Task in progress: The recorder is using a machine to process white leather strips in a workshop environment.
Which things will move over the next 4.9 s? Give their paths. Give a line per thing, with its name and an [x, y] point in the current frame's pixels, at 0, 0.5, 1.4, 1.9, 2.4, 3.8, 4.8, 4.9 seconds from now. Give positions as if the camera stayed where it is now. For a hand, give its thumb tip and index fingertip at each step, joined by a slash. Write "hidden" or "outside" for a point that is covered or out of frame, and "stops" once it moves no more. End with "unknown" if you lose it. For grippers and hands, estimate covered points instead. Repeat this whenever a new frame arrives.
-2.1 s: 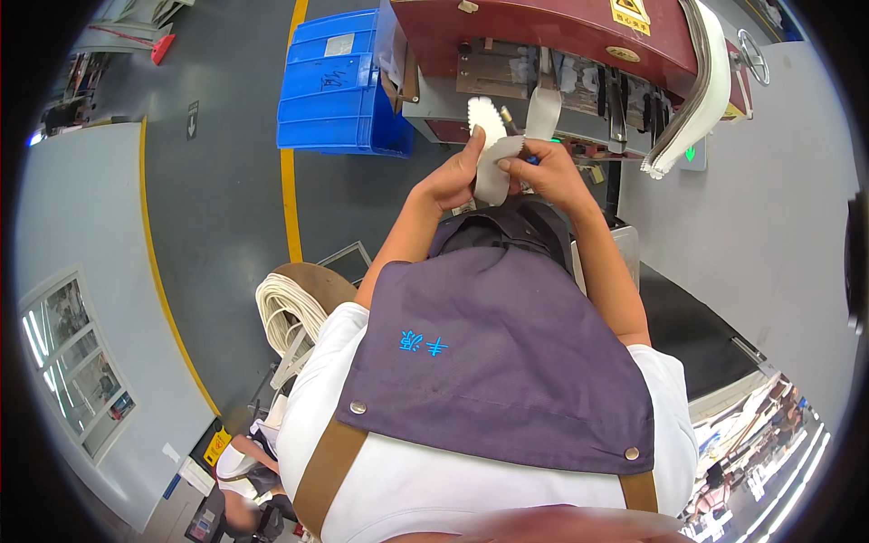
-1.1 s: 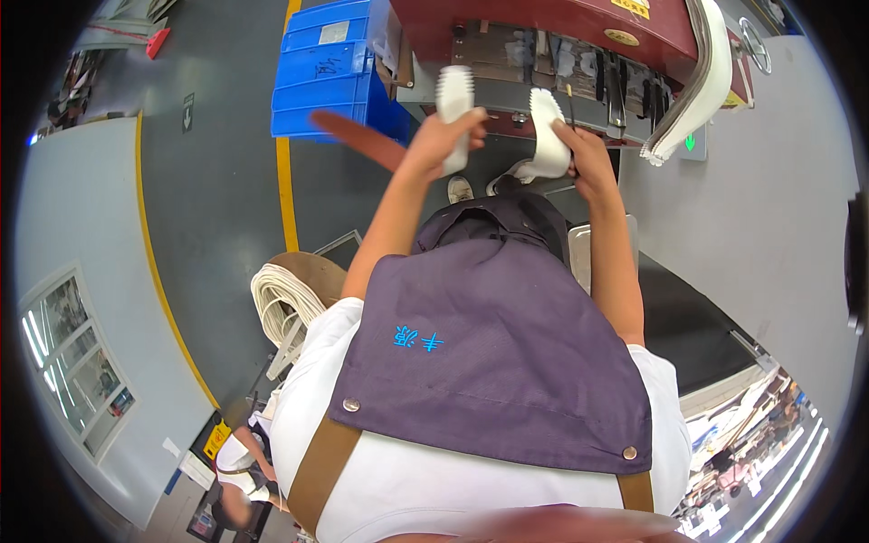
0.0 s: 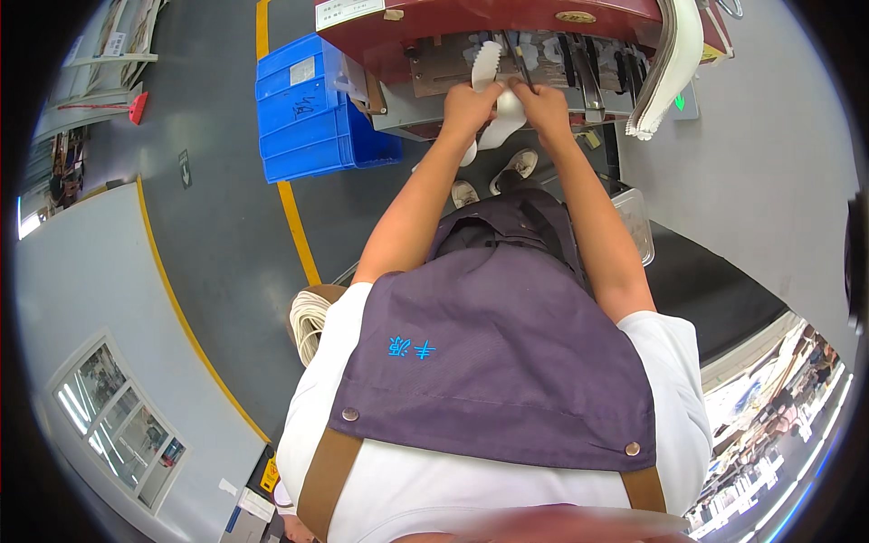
thin black brush with pale tip: [524, 69] [531, 75] [519, 48] hidden hidden [532, 123] [538, 99] [536, 95]
white leather strip with brown back: [506, 115] [514, 111] [515, 100] [521, 112] [523, 118] [507, 83] hidden hidden
white leather strip with brown back: [483, 73] [494, 74] [486, 91] [491, 99] [492, 112] [514, 152] [519, 139] [517, 134]
left hand: [502, 92]/[495, 101] [506, 89]/[498, 97] [502, 103]/[506, 111] [510, 110]/[513, 115] [510, 122]/[514, 125] [504, 125]/[515, 130] [505, 101]/[504, 111] [503, 97]/[503, 107]
right hand: [513, 89]/[517, 102] [515, 85]/[520, 102] [525, 74]/[521, 67] [525, 74]/[520, 68] [515, 63]/[517, 57] [528, 144]/[526, 154] [532, 119]/[532, 132] [530, 115]/[530, 127]

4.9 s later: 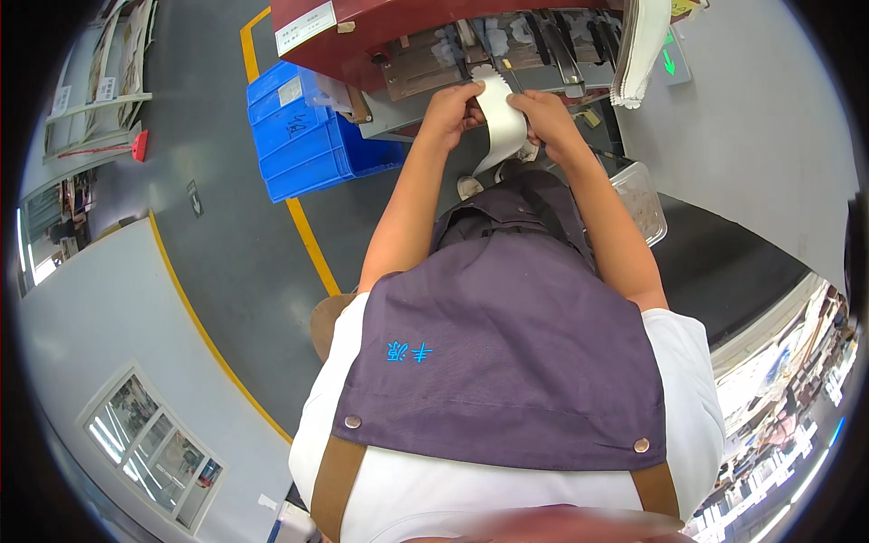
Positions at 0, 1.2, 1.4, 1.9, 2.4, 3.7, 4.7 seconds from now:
thin black brush with pale tip: [513, 77] [504, 56] [506, 63] [510, 63] hidden hidden hidden
white leather strip with brown back: [501, 119] [490, 107] [490, 104] [488, 102] [490, 99] [499, 114] [498, 109]
left hand: [482, 85]/[484, 95] [478, 81]/[477, 98] [483, 81]/[479, 98] [483, 73]/[478, 91] [494, 88]/[493, 97] [502, 110]/[505, 109] [513, 114]/[516, 115]
right hand: [511, 99]/[513, 111] [488, 72]/[500, 86] [489, 73]/[500, 87] [496, 75]/[506, 82] [494, 60]/[489, 49] [490, 54]/[495, 49] [490, 53]/[495, 54]

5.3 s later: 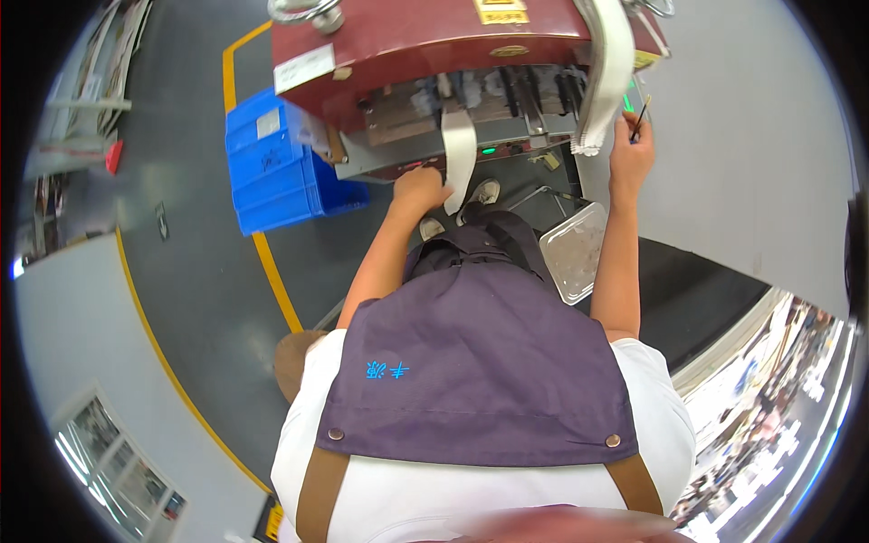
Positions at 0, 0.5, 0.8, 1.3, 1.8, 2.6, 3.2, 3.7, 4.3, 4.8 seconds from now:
thin black brush with pale tip: [639, 118] [620, 106] [632, 104] hidden hidden [558, 88] [496, 140] [489, 164] [533, 133] [488, 120]
small bunch of white leather strips: hidden hidden [597, 97] outside outside [502, 139] [456, 193] [412, 174] [315, 207] [422, 153]
white leather strip with brown back: hidden hidden hidden hidden hidden hidden hidden [464, 192] [505, 188] [467, 157]
left hand: [453, 189]/[437, 187] [584, 108]/[573, 95] [598, 122]/[587, 115] [600, 65]/[600, 41] outside [505, 139]/[531, 140] [431, 169]/[484, 184] [404, 161]/[439, 164] [339, 202]/[340, 186] [439, 133]/[446, 143]
right hand: [617, 120]/[620, 117] [606, 109]/[608, 103] [616, 106]/[611, 95] outside unknown

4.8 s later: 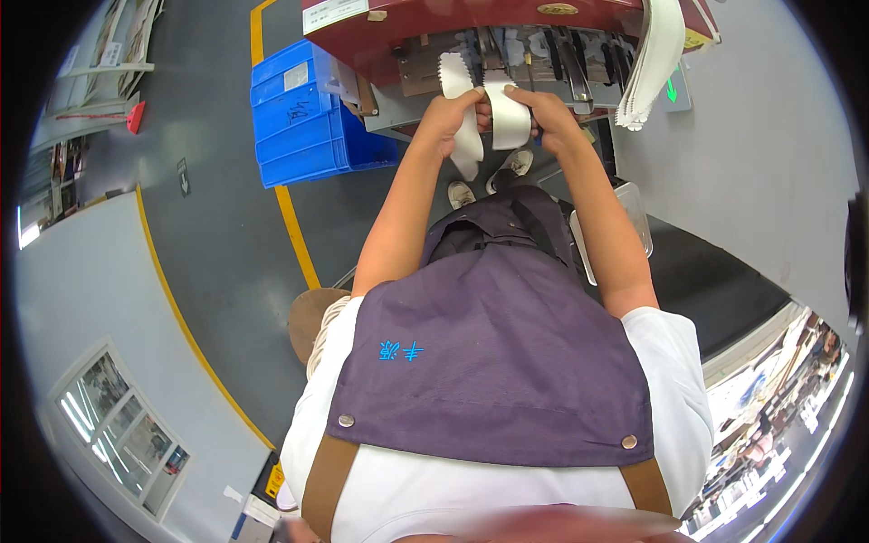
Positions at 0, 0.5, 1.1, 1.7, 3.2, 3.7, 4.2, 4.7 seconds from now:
thin black brush with pale tip: [532, 81] [520, 74] [521, 73] [529, 67] hidden [477, 92] [483, 115] [520, 110]
small bunch of white leather strips: [460, 109] [463, 93] [471, 83] [464, 97] [468, 135] [462, 163] [464, 164] [454, 141]
white leather strip with brown back: [508, 117] [499, 105] [501, 111] [501, 96] [505, 104] [488, 74] [488, 74] hidden
left hand: [480, 89]/[487, 101] [489, 103]/[483, 107] [493, 95]/[486, 102] [483, 91]/[487, 102] [480, 121]/[491, 130] [431, 125]/[492, 148] [470, 140]/[494, 153] [444, 124]/[478, 127]
right hand: [509, 90]/[506, 103] [500, 87]/[509, 102] [499, 84]/[507, 101] [525, 78]/[528, 61] [516, 77]/[517, 74] [470, 120]/[470, 107] [487, 126]/[474, 106] [495, 147]/[492, 138]

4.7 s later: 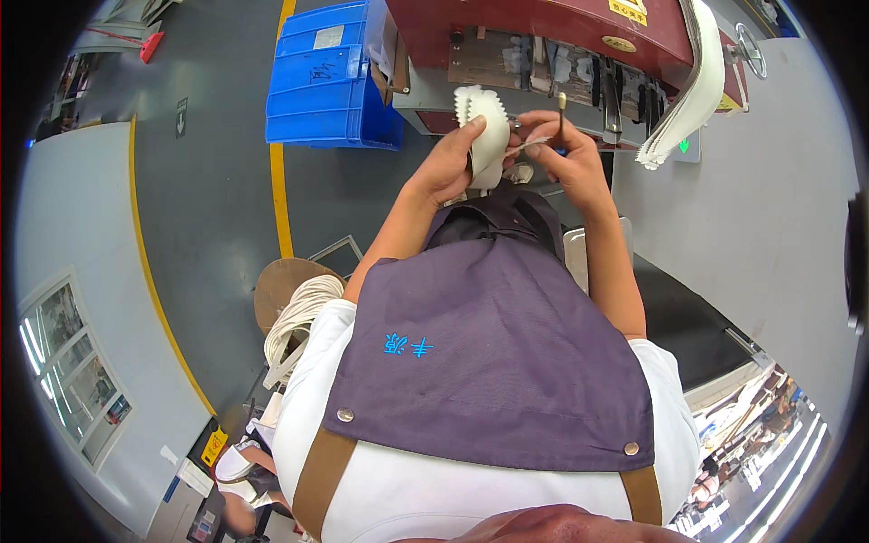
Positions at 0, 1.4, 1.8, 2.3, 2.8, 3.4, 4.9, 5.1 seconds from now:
thin black brush with pale tip: [561, 122] [564, 108] [570, 102] [561, 101] [553, 101] [560, 94] hidden hidden
small bunch of white leather strips: [485, 136] [498, 111] [502, 88] [501, 93] [510, 92] [509, 92] [519, 127] [520, 129]
white leather strip with brown back: [532, 144] [573, 113] [581, 141] [569, 116] [565, 121] [556, 106] [529, 118] [532, 123]
left hand: [481, 117]/[510, 129] [528, 105]/[521, 108] [525, 95]/[520, 102] [525, 91]/[521, 99] [522, 106]/[514, 110] [527, 100]/[519, 103] [534, 135]/[533, 139] [535, 137]/[534, 139]
right hand: [529, 150]/[527, 141] [545, 119]/[546, 131] [548, 112]/[539, 119] [543, 108]/[538, 119] [534, 101]/[534, 121] [552, 103]/[555, 98] [550, 83]/[552, 85] [551, 72]/[553, 74]

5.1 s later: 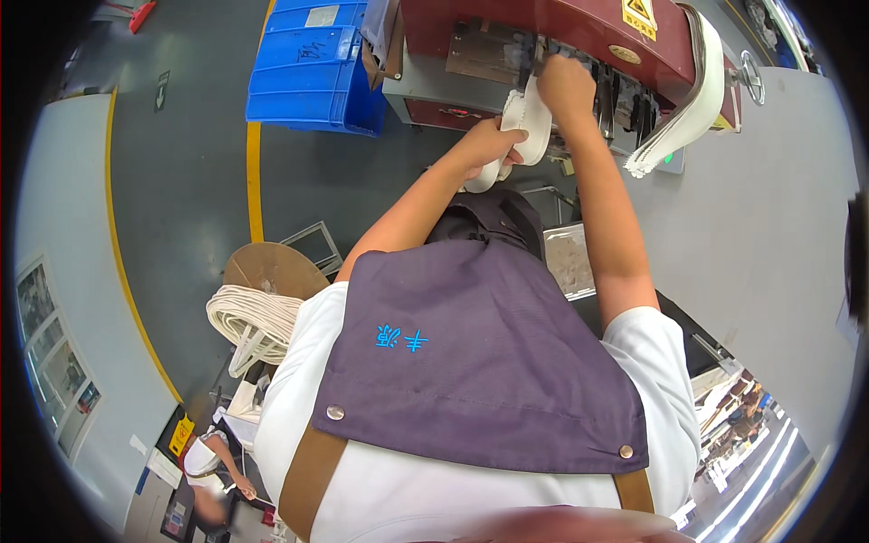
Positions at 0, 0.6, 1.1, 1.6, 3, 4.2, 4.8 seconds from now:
thin black brush with pale tip: hidden [515, 91] [594, 156] [745, 251] [552, 97] [543, 88] hidden
small bunch of white leather strips: [512, 125] [482, 140] [391, 129] [284, 160] [497, 83] [505, 83] [494, 102]
white leather strip with brown back: [536, 122] [560, 114] [560, 114] [560, 114] hidden hidden hidden
white leather strip with brown back: hidden hidden [508, 191] [611, 218] [522, 123] [517, 118] [527, 109]
left hand: [528, 135]/[525, 136] [476, 103]/[507, 136] [347, 88]/[366, 85] [203, 159]/[212, 153] [525, 82]/[515, 92] [522, 95]/[510, 102] [517, 107]/[509, 114]
right hand: [551, 72]/[552, 74] [503, 118]/[509, 112] [566, 191]/[573, 186] [716, 254]/[717, 252] [534, 104]/[531, 118] [533, 92]/[529, 112] [553, 88]/[550, 81]

